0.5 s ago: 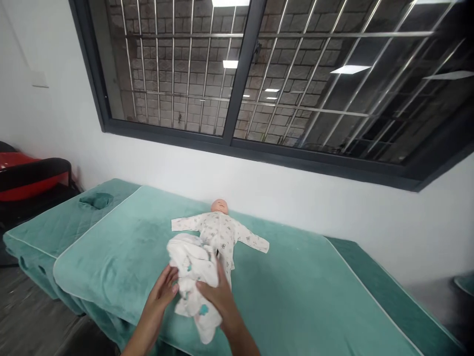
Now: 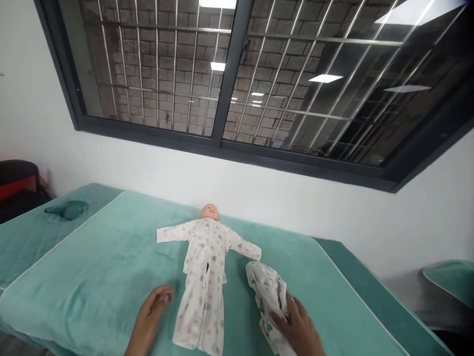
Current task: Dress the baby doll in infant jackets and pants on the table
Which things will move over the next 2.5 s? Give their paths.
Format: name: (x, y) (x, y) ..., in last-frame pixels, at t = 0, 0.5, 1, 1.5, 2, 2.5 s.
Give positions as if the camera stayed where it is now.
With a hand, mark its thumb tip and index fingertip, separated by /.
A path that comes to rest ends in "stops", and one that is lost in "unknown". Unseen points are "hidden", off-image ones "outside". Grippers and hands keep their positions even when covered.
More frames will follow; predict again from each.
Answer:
white infant clothes bundle with teal print: (271, 305) (260, 265) stops
left hand: (168, 293)/(170, 290) (207, 232)/(205, 224) (209, 223)/(215, 219) (209, 222)/(215, 218) (212, 228)/(215, 230) (213, 231)/(213, 231)
right hand: (273, 306)/(282, 295) (214, 221)/(215, 224) (213, 223)/(214, 227) (214, 220)/(214, 224) (217, 221)/(216, 224) (218, 223)/(216, 228)

